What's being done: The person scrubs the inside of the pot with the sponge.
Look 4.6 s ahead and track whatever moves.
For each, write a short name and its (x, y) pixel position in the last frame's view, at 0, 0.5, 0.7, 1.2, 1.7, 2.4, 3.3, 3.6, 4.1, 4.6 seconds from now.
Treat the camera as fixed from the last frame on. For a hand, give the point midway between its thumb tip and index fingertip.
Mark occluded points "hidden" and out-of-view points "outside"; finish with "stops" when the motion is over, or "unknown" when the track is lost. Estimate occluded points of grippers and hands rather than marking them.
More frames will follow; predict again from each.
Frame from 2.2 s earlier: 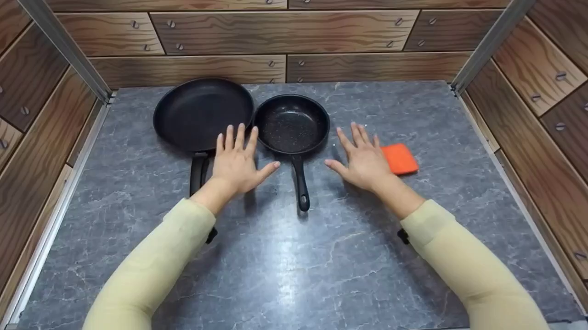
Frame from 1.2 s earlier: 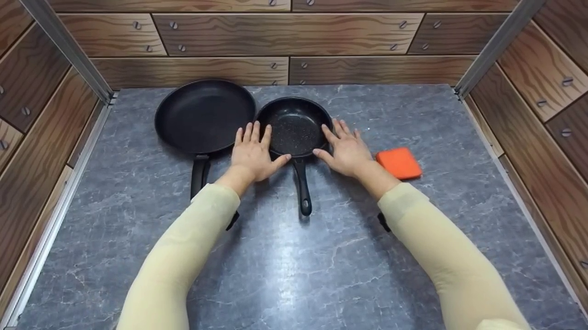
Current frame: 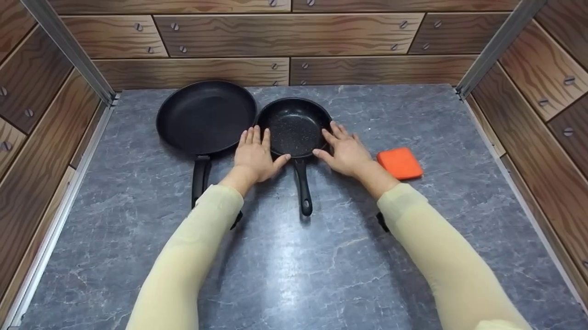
small black speckled frying pan: (295, 128) (294, 131) (295, 133) (296, 138) (296, 144) (297, 156) stops

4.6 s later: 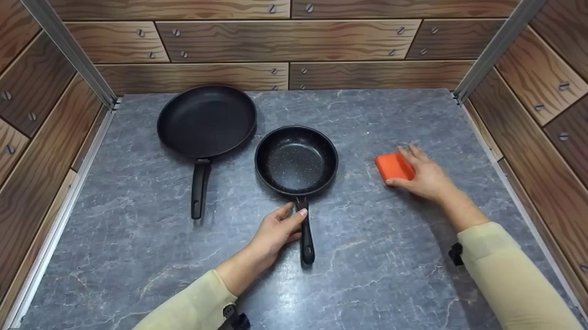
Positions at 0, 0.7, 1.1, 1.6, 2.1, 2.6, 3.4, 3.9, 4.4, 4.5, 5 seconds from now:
orange sponge: (397, 168) (398, 169) (398, 169) (398, 169) (398, 169) (399, 169) (349, 158) (328, 165) (323, 172) (323, 172) (318, 177)
right hand: (398, 168) (397, 173) (398, 173) (398, 174) (400, 174) (399, 176) (353, 170) (331, 175) (325, 180) (324, 180) (321, 184)

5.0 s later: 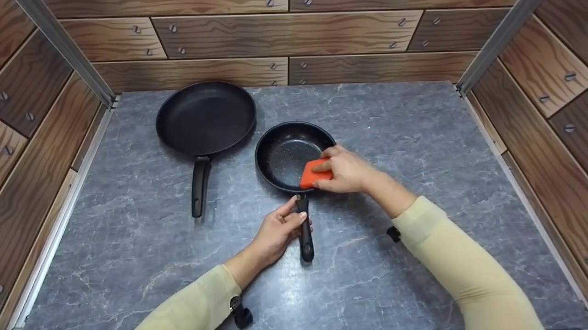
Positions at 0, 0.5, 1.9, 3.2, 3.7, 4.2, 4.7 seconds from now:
orange sponge: (319, 173) (314, 177) (300, 179) (281, 175) (276, 172) (273, 168) (272, 161)
right hand: (322, 180) (319, 183) (308, 185) (289, 181) (284, 177) (280, 173) (279, 167)

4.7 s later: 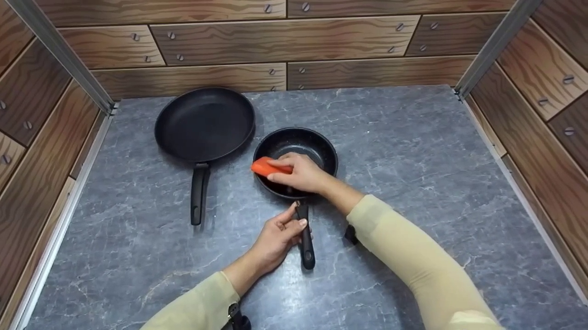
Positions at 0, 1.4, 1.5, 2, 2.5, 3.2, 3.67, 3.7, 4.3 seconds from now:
orange sponge: (271, 167) (271, 159) (272, 157) (275, 152) (276, 149) (278, 148) (277, 147) (277, 147) (282, 145)
right hand: (278, 173) (277, 165) (278, 163) (281, 162) (283, 164) (284, 163) (284, 163) (285, 163) (289, 160)

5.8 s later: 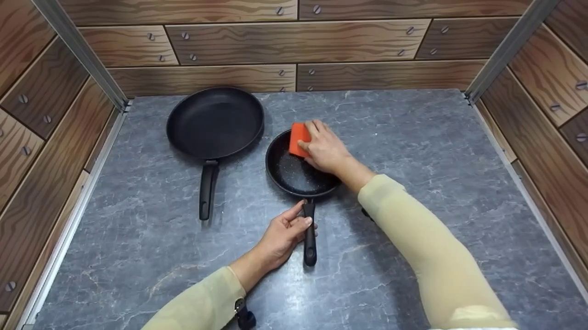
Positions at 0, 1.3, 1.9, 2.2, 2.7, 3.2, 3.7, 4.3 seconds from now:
orange sponge: (302, 140) (317, 139) (324, 142) (327, 144) (330, 146) (334, 149) (337, 153) (338, 156)
right hand: (310, 155) (324, 156) (332, 159) (336, 161) (341, 164) (345, 165) (346, 168) (345, 173)

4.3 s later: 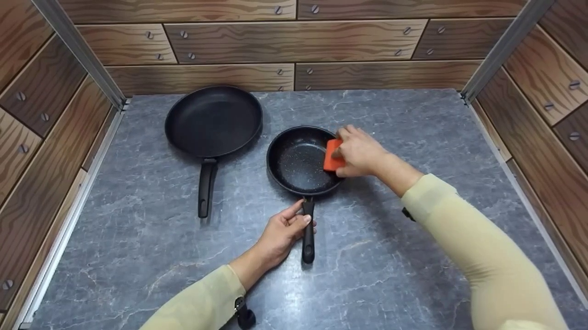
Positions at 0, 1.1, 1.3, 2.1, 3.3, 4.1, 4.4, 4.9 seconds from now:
orange sponge: (336, 155) (336, 163) (336, 165) (333, 171) (324, 178) (320, 180) (318, 181) (315, 181)
right hand: (343, 171) (340, 177) (340, 178) (339, 182) (329, 187) (325, 189) (323, 190) (319, 190)

